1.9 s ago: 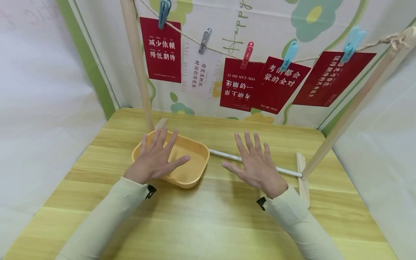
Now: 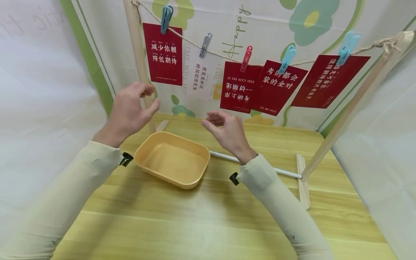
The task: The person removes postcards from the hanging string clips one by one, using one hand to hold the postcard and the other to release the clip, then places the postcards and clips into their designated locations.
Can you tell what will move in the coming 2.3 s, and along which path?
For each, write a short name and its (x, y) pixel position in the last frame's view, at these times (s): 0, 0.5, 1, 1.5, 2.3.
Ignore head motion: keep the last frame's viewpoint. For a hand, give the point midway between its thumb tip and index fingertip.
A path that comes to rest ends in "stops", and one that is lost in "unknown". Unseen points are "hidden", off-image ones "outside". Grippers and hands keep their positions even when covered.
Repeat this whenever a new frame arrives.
left hand: (155, 95) (148, 73) (151, 51) (147, 26) outside
right hand: (203, 119) (194, 106) (190, 99) (186, 93) (184, 86)

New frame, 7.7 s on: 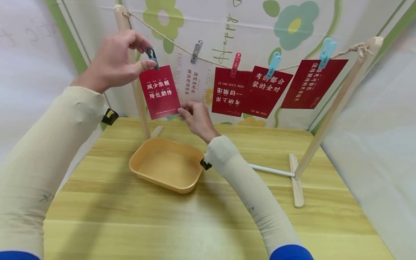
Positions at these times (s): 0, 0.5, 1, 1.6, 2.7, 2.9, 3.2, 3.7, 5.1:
red postcard with white text: (160, 92) (162, 99) (161, 108) (165, 114) (185, 123) (190, 125) (197, 125) (209, 128) (231, 130)
dark teal clothespin: (153, 59) (153, 72) (149, 82) (148, 93) (155, 127) (155, 133) (156, 141) (155, 150) (157, 157)
left hand: (151, 53) (152, 68) (148, 79) (146, 90) (155, 123) (157, 129) (160, 139) (160, 148) (160, 152)
right hand: (176, 109) (179, 113) (179, 120) (183, 125) (202, 133) (207, 134) (213, 135) (224, 140) (243, 140)

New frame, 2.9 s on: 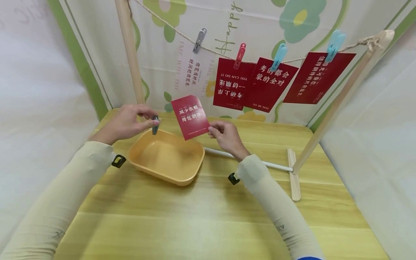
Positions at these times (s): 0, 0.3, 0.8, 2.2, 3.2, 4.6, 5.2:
red postcard with white text: (190, 118) (198, 118) (210, 122) (234, 124) (237, 132) (237, 137) (235, 141)
dark teal clothespin: (155, 126) (155, 134) (155, 143) (156, 150) hidden hidden (155, 152)
left hand: (157, 122) (160, 132) (159, 141) (159, 144) (159, 144) (158, 143) (163, 140)
right hand: (207, 128) (213, 129) (224, 134) (243, 135) (243, 140) (247, 145) (241, 138)

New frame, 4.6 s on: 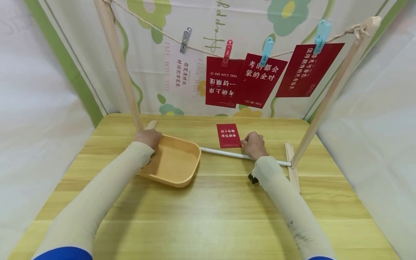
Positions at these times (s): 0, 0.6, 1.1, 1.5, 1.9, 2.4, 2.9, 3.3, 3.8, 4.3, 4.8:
left hand: (152, 146) (157, 143) (156, 138) (155, 134) (158, 116) (158, 99) (159, 84) (160, 75) (160, 60) (166, 46) (175, 35)
right hand: (243, 143) (236, 136) (231, 135) (226, 134) (219, 134) (215, 130) (212, 123) (208, 115) (203, 107) (199, 101) (199, 99)

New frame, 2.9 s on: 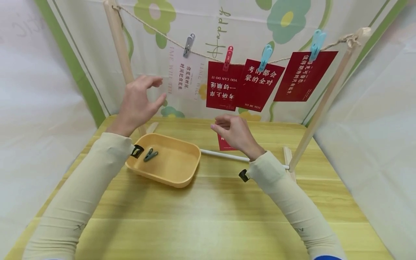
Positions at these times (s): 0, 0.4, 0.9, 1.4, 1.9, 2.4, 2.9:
left hand: (163, 87) (163, 78) (164, 64) (171, 51) (180, 41) (188, 31) (192, 33)
right hand: (212, 125) (209, 117) (204, 109) (201, 104) (200, 101) (197, 100) (195, 98)

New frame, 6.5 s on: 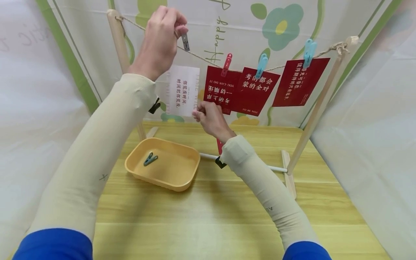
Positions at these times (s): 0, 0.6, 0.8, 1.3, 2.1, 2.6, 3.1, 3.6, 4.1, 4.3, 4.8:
white postcard with red text: (183, 92) (183, 93) (184, 95) (184, 99) (186, 106) (187, 110) (189, 113) (192, 115) (196, 119) (198, 120) (203, 122)
grey clothespin: (185, 41) (180, 49) (179, 54) (175, 65) (170, 81) (169, 92) (170, 102) (171, 112) (172, 123) (172, 128) (172, 138)
left hand: (185, 22) (179, 31) (178, 36) (176, 50) (171, 69) (170, 81) (171, 92) (172, 105) (174, 117) (174, 123) (174, 135)
right hand: (193, 114) (194, 114) (195, 114) (197, 116) (199, 120) (200, 123) (201, 125) (205, 128) (209, 130) (210, 130) (215, 132)

